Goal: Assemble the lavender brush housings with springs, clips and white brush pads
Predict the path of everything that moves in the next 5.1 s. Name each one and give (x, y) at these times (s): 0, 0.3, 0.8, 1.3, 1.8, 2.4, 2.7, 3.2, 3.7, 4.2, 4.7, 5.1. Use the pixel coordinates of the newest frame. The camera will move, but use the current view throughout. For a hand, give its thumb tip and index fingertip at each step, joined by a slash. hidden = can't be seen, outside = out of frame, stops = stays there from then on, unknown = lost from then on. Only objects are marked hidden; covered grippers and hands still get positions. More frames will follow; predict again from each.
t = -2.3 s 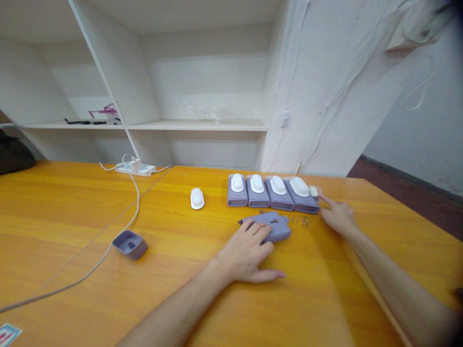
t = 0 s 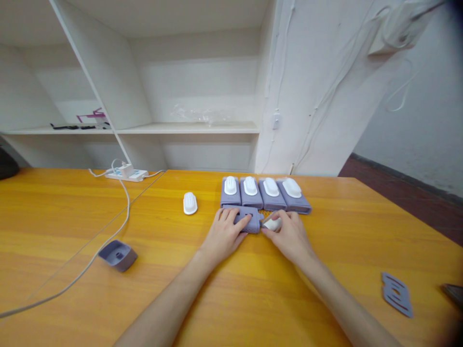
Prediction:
white roller end piece: (273, 224) (273, 222) (274, 220) (275, 223) (255, 231) (249, 223) (238, 214) (216, 208) (223, 211) stops
clear plastic cap: (268, 220) (269, 219) (268, 220) (268, 227) (289, 226) stops
left hand: (246, 232)/(252, 217) (246, 232)/(253, 217) (246, 232)/(252, 217) (247, 234)/(247, 214) (248, 232)/(256, 220) (247, 229)/(248, 218) (239, 221)/(238, 208) (221, 204)/(217, 206) (226, 208)/(225, 206) stops
right hand: (267, 228)/(273, 222) (268, 229)/(275, 212) (268, 224)/(276, 208) (272, 220)/(273, 215) (257, 237)/(250, 228) (258, 232)/(254, 218) (257, 233)/(255, 220) (257, 234)/(255, 220) (261, 233)/(261, 224) stops

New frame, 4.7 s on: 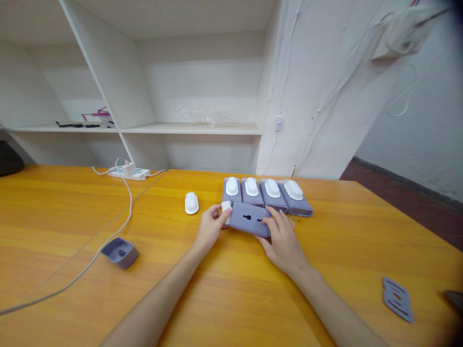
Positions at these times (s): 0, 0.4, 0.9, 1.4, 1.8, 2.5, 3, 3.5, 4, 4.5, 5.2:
left hand: (231, 210)/(229, 208) (231, 210)/(230, 208) (233, 211)/(230, 209) (236, 214)/(235, 213) (235, 215)/(235, 216) (242, 222)/(233, 216) (234, 211)/(235, 220) (238, 214)/(234, 211) (242, 215)/(237, 205) (230, 206)/(231, 210) (231, 206)/(234, 207)
right hand: (262, 233)/(262, 225) (262, 234)/(261, 224) (259, 236)/(260, 211) (261, 238)/(261, 212) (261, 240)/(260, 213) stops

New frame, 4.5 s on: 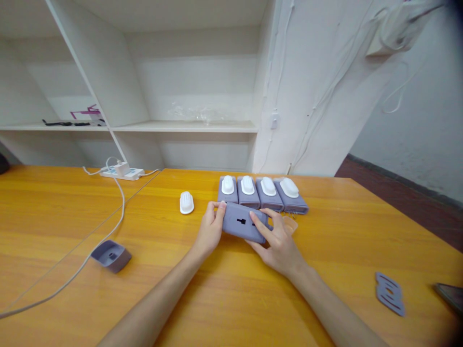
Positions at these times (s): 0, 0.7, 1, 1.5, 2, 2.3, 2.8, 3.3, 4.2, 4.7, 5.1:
lavender brush housing: (245, 223) (247, 221) (249, 217) (249, 219) (228, 221) (227, 219) (231, 217) (242, 231) (250, 241) (250, 238) (244, 222)
white roller end piece: (222, 208) (223, 216) (226, 212) (223, 209) (215, 199) (219, 192) (248, 215) (267, 237) (280, 251) (279, 245) (268, 243)
clear plastic cap: (290, 225) (290, 225) (290, 225) hidden hidden hidden (279, 234) (282, 246) (283, 254) (281, 248) (268, 246)
left hand: (225, 205)/(226, 209) (226, 205)/(229, 206) (238, 216)/(230, 208) (236, 213)/(223, 203) (220, 205)/(227, 208) (222, 204)/(222, 202) (231, 223)/(241, 211) (251, 244)/(264, 238) (263, 263)/(274, 251) (266, 263)/(281, 256) (249, 240)/(263, 229)
right hand: (254, 238)/(252, 214) (258, 235)/(253, 213) (265, 231)/(251, 217) (258, 233)/(255, 216) (272, 225)/(271, 215) (269, 229)/(272, 231) (290, 219)/(287, 223) (284, 215)/(283, 230) (270, 221)/(267, 223) (277, 214)/(266, 226) (267, 222)/(262, 218)

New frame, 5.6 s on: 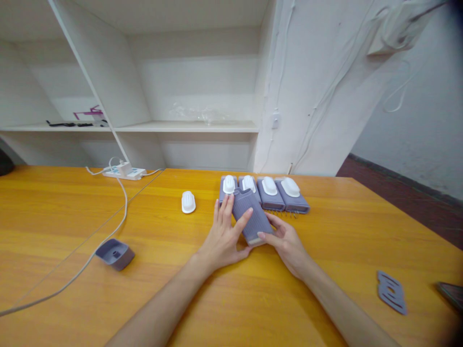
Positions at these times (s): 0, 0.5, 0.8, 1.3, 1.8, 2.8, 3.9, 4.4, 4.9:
lavender brush housing: (252, 217) (255, 215) (255, 216) (256, 230) (256, 230) (248, 226) (243, 235) (243, 234) (247, 236)
white roller end piece: (258, 241) hidden hidden hidden hidden hidden hidden hidden (265, 234)
clear plastic cap: (259, 243) hidden hidden hidden hidden hidden hidden hidden (267, 237)
white brush pad: (188, 202) (188, 202) (188, 202) (188, 202) (188, 202) (188, 202) (194, 204) (214, 210) (240, 222)
left hand: (250, 244)/(252, 210) (243, 242)/(248, 208) (245, 242)/(251, 211) (249, 240)/(248, 214) (250, 241)/(250, 216) (251, 241)/(235, 221) (200, 206)/(190, 203) (211, 196)/(215, 198) (242, 231)/(245, 213)
right hand: (261, 232)/(261, 211) (252, 237)/(256, 218) (253, 237)/(255, 219) (266, 236)/(257, 218) (265, 236)/(259, 217) (263, 236)/(258, 216) (252, 250)/(249, 226) (253, 250)/(248, 225) (252, 248)/(256, 221)

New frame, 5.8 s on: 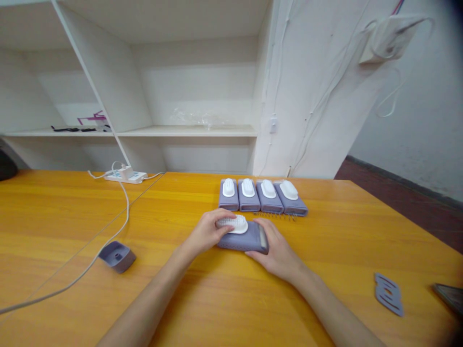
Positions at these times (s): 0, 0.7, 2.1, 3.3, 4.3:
lavender brush housing: (242, 238) (244, 237) (247, 238) (245, 237) (247, 229)
white brush pad: (233, 224) (237, 226) (239, 226) (241, 226) (246, 220)
left hand: (234, 228)/(238, 219) (236, 231)/(241, 221) (239, 229)/(245, 220) (234, 237)/(235, 221) (245, 234)/(238, 213)
right hand: (252, 250)/(253, 222) (251, 249)/(253, 221) (252, 249)/(252, 223) (254, 248)/(256, 216) (254, 240)/(259, 214)

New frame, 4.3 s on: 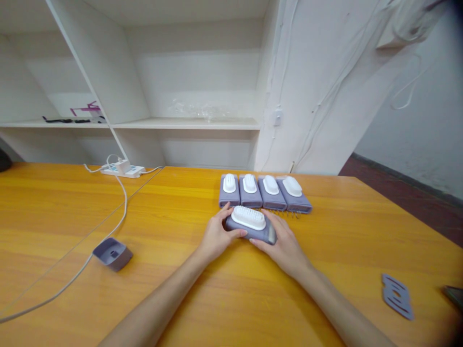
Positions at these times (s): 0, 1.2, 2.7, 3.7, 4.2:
lavender brush housing: (249, 227) (249, 229) (237, 217) stops
white roller end piece: (271, 233) (271, 226) (252, 214) stops
clear plastic cap: (273, 235) (273, 228) (254, 217) stops
white brush pad: (248, 218) (248, 219) (233, 208) stops
long metal spring: (280, 214) (280, 214) (280, 214) (294, 229) (290, 237)
lavender slotted clip plate: (397, 296) (397, 296) hidden (252, 232) (253, 231)
left hand: (246, 233)/(239, 211) (249, 237)/(238, 215) (239, 226)/(233, 202) (251, 239)/(257, 229) (259, 236)/(253, 219)
right hand: (257, 239)/(261, 212) (269, 230)/(267, 213) (326, 259)/(321, 249) (286, 224)/(277, 231) (265, 231)/(264, 230)

